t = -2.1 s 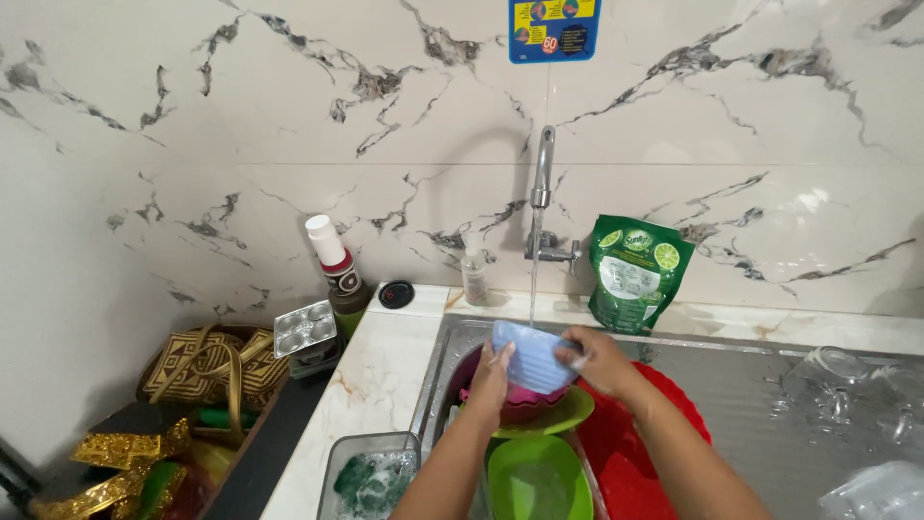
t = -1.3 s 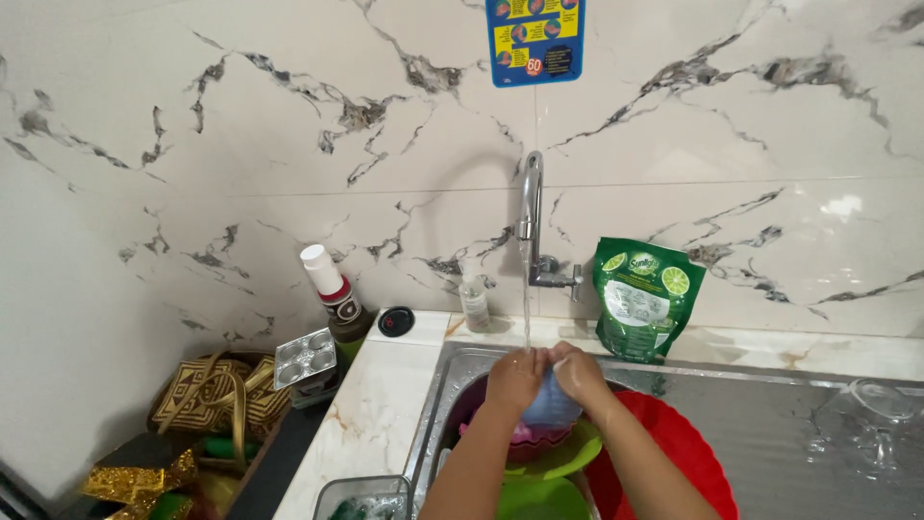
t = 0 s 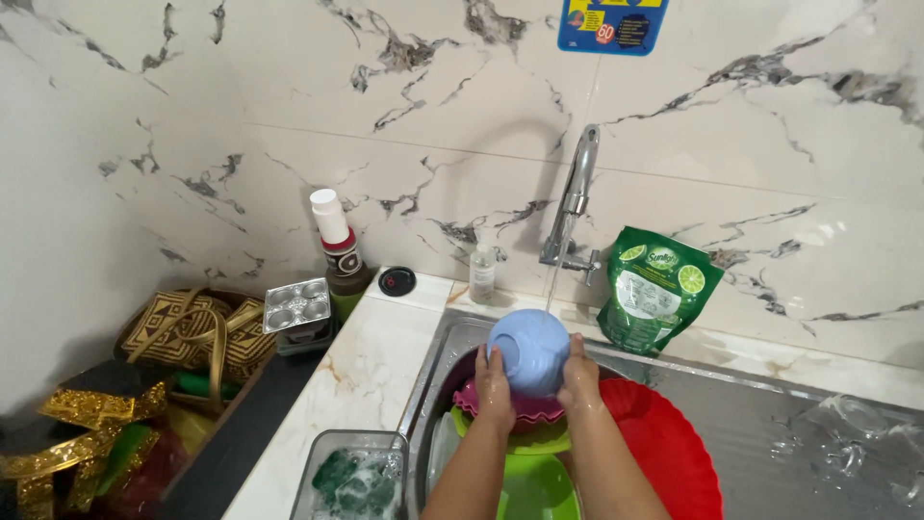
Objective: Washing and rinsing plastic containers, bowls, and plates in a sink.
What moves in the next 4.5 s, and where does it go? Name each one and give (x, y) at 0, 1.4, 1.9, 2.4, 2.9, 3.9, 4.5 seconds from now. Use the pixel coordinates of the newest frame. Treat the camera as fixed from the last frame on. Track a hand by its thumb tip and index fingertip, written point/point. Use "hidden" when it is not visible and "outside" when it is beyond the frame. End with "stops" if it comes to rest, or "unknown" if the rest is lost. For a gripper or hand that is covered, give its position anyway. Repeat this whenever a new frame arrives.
light blue ribbed plastic bowl: (528, 351) (553, 376) (571, 363) (579, 358) (545, 353) (545, 362) (540, 361)
left hand: (492, 348)/(483, 345) (497, 358)/(514, 343) (506, 354)/(521, 346) (531, 361)/(528, 350) (565, 396)/(533, 343) (523, 369)/(508, 347) (520, 367)/(504, 357)
right hand: (579, 333)/(560, 341) (605, 359)/(573, 363) (600, 374)/(617, 343) (608, 381)/(611, 357) (562, 364)/(543, 358) (526, 380)/(528, 372) (572, 311)/(581, 298)

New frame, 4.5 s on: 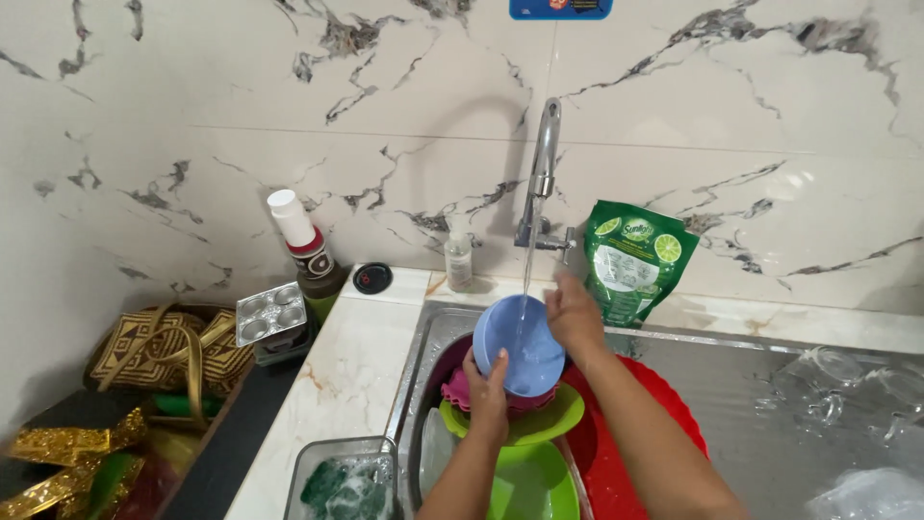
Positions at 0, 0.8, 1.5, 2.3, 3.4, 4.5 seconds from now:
light blue ribbed plastic bowl: (518, 345) (516, 354) (605, 438) outside stops
lime green square plastic bowl: (530, 484) (530, 484) (530, 484) (529, 475) (526, 483) (535, 507)
left hand: (498, 353)/(482, 344) (523, 373)/(471, 352) (586, 477)/(635, 476) outside outside (504, 506)/(520, 495)
right hand: (547, 291)/(556, 277) (549, 274)/(576, 249) (642, 420)/(652, 392) outside outside (440, 467)/(445, 451)

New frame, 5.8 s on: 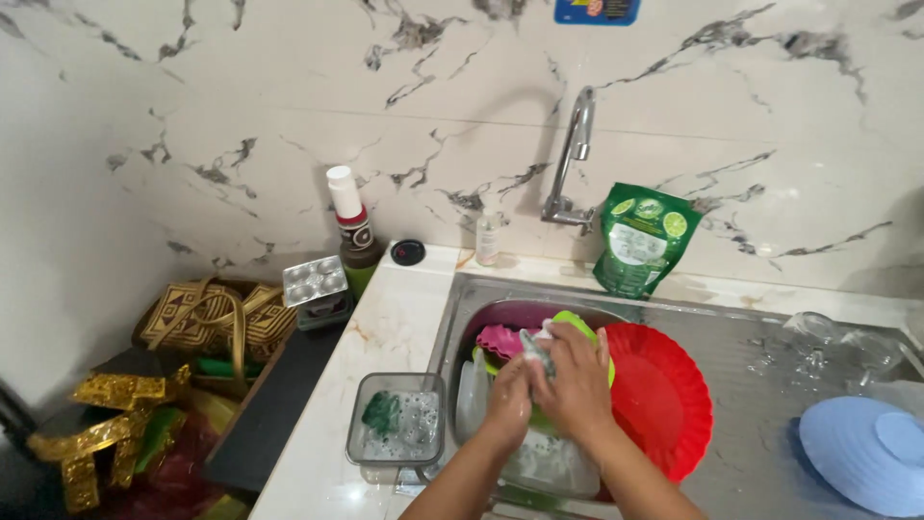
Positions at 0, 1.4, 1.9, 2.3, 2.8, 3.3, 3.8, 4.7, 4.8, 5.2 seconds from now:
lime green square plastic bowl: (572, 364) (550, 363) (582, 350) (581, 376) (569, 380) (584, 353) (556, 368) (563, 379) (569, 352) (553, 364)
soapy green scouring sponge: (537, 350) (561, 334) (540, 339) (543, 336) (581, 327) (554, 338) (565, 338) (563, 346) (594, 323) (562, 343)
left hand: (530, 361)/(547, 355) (515, 341)/(539, 348) (513, 344)/(535, 370) (540, 352)/(551, 361) (573, 382)/(568, 371) (541, 354)/(552, 347) (522, 357)/(532, 354) (547, 360)/(556, 350) (534, 339)/(544, 328) (524, 341)/(531, 329)
right hand: (539, 357)/(548, 335) (571, 319)/(573, 307) (532, 356)/(547, 338) (553, 345)/(557, 324) (578, 315)/(583, 321) (560, 341)/(566, 315) (564, 326)/(569, 306) (563, 337)/(557, 313) (591, 303)/(578, 289) (565, 324)/(560, 301)

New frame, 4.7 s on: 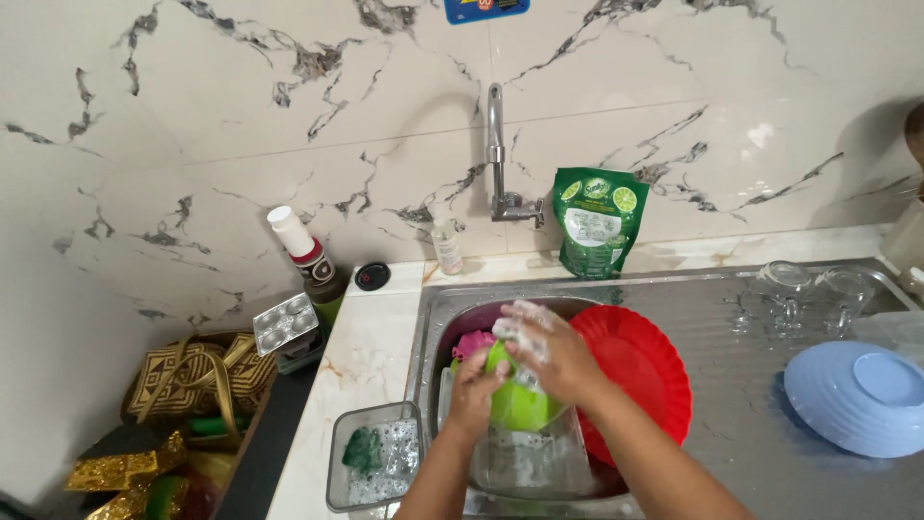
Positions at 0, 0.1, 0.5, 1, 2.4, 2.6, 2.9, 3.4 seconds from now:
lime green square plastic bowl: (523, 386) (523, 358) (513, 370) (522, 362) (514, 333) (510, 339) (507, 344) (516, 342)
soapy green scouring sponge: (520, 351) (553, 318) (519, 347) (535, 323) (560, 332) (520, 383) (518, 357) (497, 382)
left hand: (503, 369)/(512, 357) (485, 352)/(495, 338) (480, 353)/(486, 338) (473, 349)/(488, 333) (449, 350)/(481, 340) (463, 355)/(494, 347) (474, 366)/(464, 335) (459, 362)/(470, 341)
right hand: (509, 346)/(501, 322) (539, 302)/(527, 288) (510, 333)/(503, 308) (519, 309)/(513, 297) (550, 312)/(551, 310) (524, 386)/(513, 366) (520, 366)/(522, 342) (519, 394)/(499, 371)

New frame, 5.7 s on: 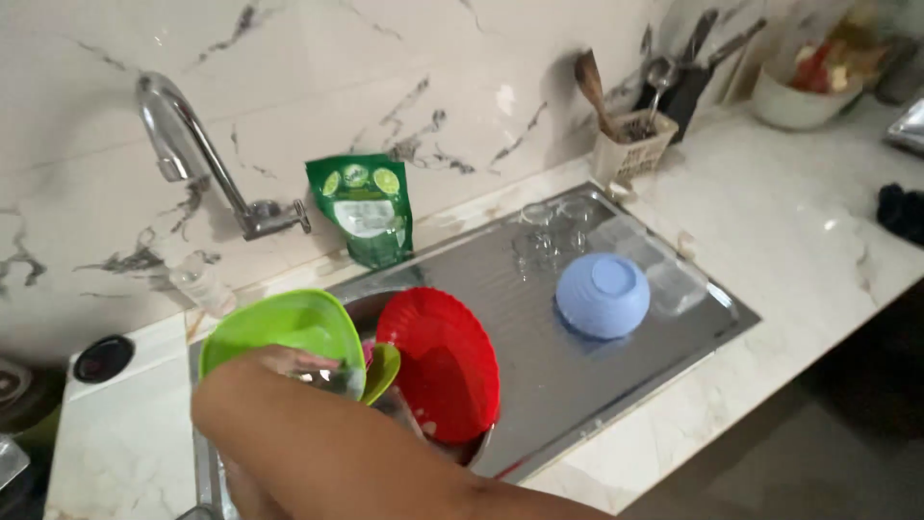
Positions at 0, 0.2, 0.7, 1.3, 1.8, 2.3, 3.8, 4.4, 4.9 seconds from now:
lime green square plastic bowl: (283, 347) (326, 348) (312, 389) (329, 370) (308, 395) (351, 410) (283, 338) (292, 323) (298, 328)
soapy green scouring sponge: (335, 381) (381, 363) (327, 434) (347, 409) (368, 387) (279, 367) hidden hidden hidden
left hand: (273, 405)/(297, 380) (261, 407)/(279, 376) (241, 446)/(246, 411) (237, 441)/(279, 392) (272, 431)/(275, 400) (310, 421)/(321, 401) (247, 341)/(259, 320) (272, 317)/(274, 299) (267, 326)/(272, 307)
right hand: (420, 370)/(416, 359) (355, 392)/(351, 380) (350, 427)/(320, 413) (356, 425)/(333, 410) (351, 389)/(350, 357) (299, 389)/(267, 350) (318, 231)/(312, 212) (281, 290)/(270, 275) (279, 300)/(267, 278)

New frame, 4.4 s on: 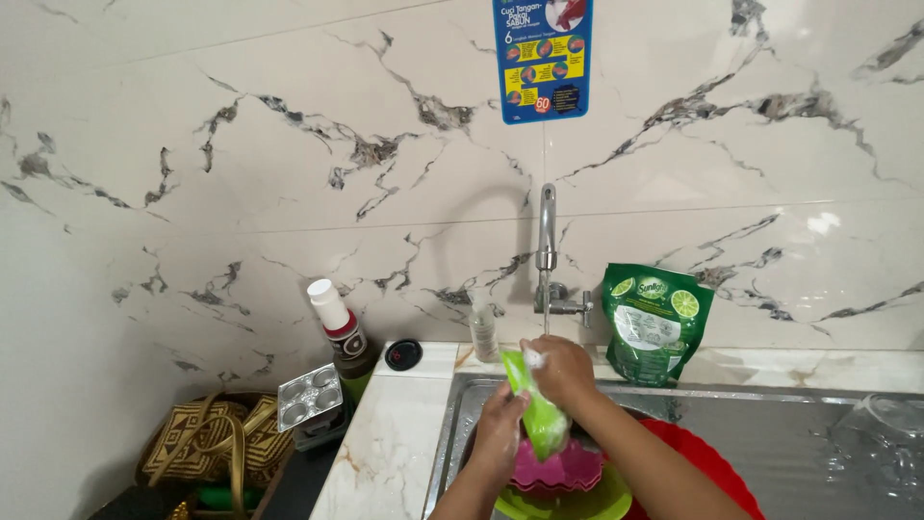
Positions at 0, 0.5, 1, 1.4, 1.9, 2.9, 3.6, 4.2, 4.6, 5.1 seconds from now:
lime green square plastic bowl: (536, 404) (538, 410) (548, 406) (549, 393) (556, 391) (535, 388) (563, 413) (592, 382) (571, 400) (576, 399)
left hand: (525, 395)/(531, 377) (518, 400)/(526, 382) (508, 402)/(517, 385) (511, 392)/(493, 373) (515, 388)/(493, 369) (477, 385)/(519, 395) (511, 408)/(524, 393) (534, 417)/(531, 409) (508, 398)/(526, 399) (500, 392)/(523, 399)
right hand: (536, 368)/(532, 350) (531, 376)/(526, 350) (531, 358)/(551, 355) (572, 342)/(574, 365) (611, 383)/(589, 369) (566, 343)/(563, 356) (598, 415)/(592, 397) (618, 421)/(631, 366) (607, 397)/(621, 370) (613, 397)/(628, 364)

